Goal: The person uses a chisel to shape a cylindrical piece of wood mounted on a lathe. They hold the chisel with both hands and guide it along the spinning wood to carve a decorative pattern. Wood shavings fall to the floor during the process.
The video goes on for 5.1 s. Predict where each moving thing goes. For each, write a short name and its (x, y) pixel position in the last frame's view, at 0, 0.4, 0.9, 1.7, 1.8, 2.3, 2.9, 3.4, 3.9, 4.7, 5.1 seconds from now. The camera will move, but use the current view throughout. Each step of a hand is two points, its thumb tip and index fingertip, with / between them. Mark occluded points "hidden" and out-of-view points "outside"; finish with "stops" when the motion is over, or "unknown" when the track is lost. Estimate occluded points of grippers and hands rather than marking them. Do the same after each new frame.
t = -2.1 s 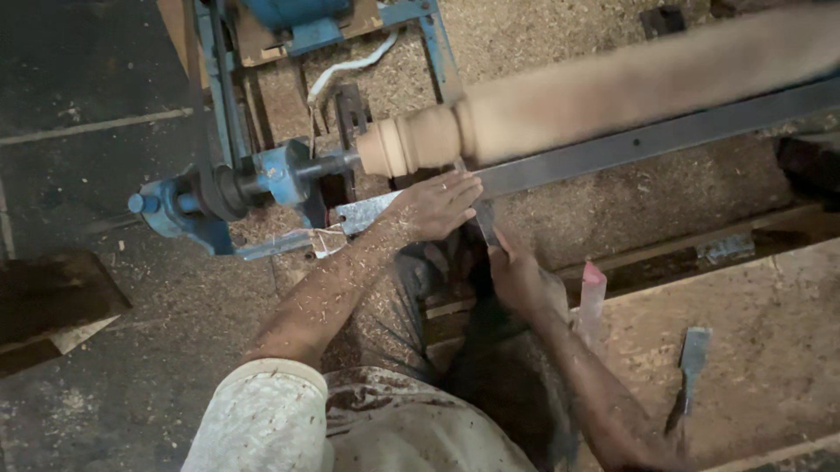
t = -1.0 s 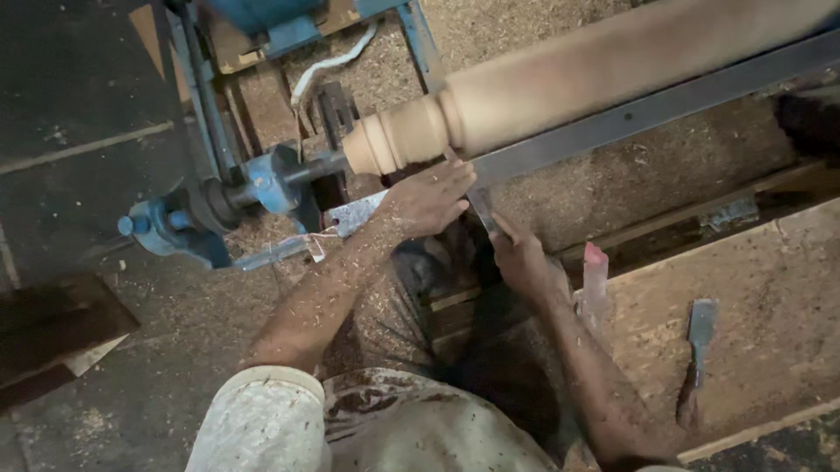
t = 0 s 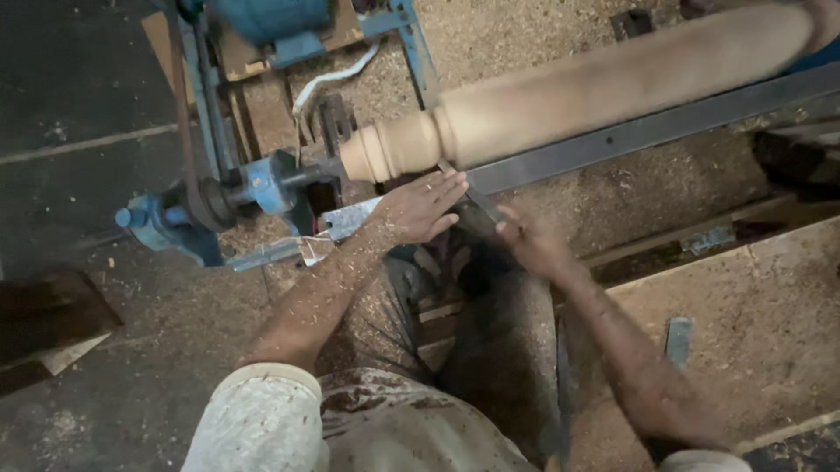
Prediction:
narrow steel chisel: (490, 212) (435, 232) (419, 225) (444, 241) (449, 244) (491, 267) (620, 351) stops
wide flat steel chisel: (564, 380) (564, 380) (564, 380) (564, 380) (564, 380) hidden hidden (556, 345) (554, 350) (510, 380) (433, 243)
left hand: (455, 220)/(460, 182) (448, 221)/(450, 206) (454, 209)/(454, 197) (453, 229)/(459, 198) (450, 231)/(458, 192) (423, 238)/(433, 210) (395, 267)/(395, 247) (389, 279)/(387, 262) (416, 280)/(415, 263) (503, 272)/(509, 251) (423, 240)/(427, 236)
right hand: (501, 228)/(502, 210) (434, 243)/(421, 248) (425, 230)/(412, 238) (455, 239)/(443, 248) (460, 239)/(448, 249) (489, 273)/(484, 270) (529, 341)/(537, 338) (541, 362)/(556, 354) (542, 370)/(553, 366) (511, 313)/(522, 294) (459, 282)/(451, 289)

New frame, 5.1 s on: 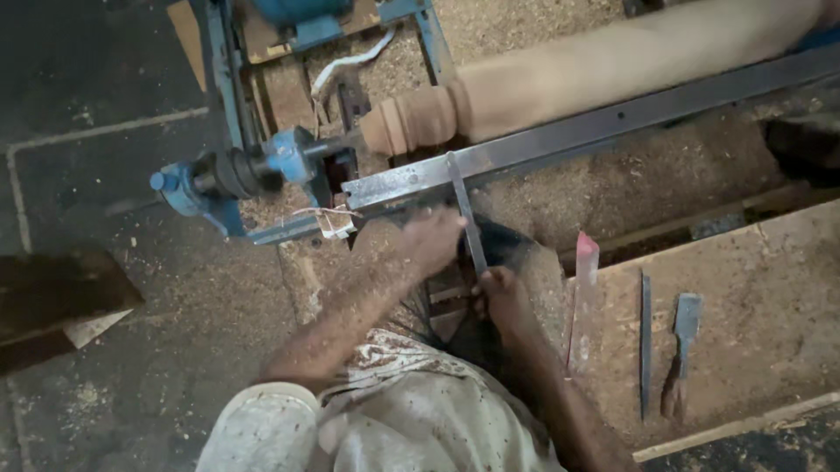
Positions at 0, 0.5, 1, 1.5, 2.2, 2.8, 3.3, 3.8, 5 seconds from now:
wide flat steel chisel: (470, 229) (477, 224) (475, 223) (477, 217) (470, 216) stops
left hand: (452, 231)/(455, 227) (450, 201)/(474, 176) (454, 195)/(473, 172) (454, 191)/(467, 166) (451, 187)/(466, 160) (454, 184)/(466, 155) (453, 181)/(461, 156) (456, 178)/(470, 150) (443, 187)/(448, 158)
right hand: (487, 274)/(478, 281) (475, 269)/(476, 259) (487, 263)/(484, 260) (488, 253)/(485, 230) (474, 253)/(471, 234) (481, 247)/(477, 226) (495, 246)/(495, 227) (475, 244)/(473, 226) (496, 239)/(492, 219)

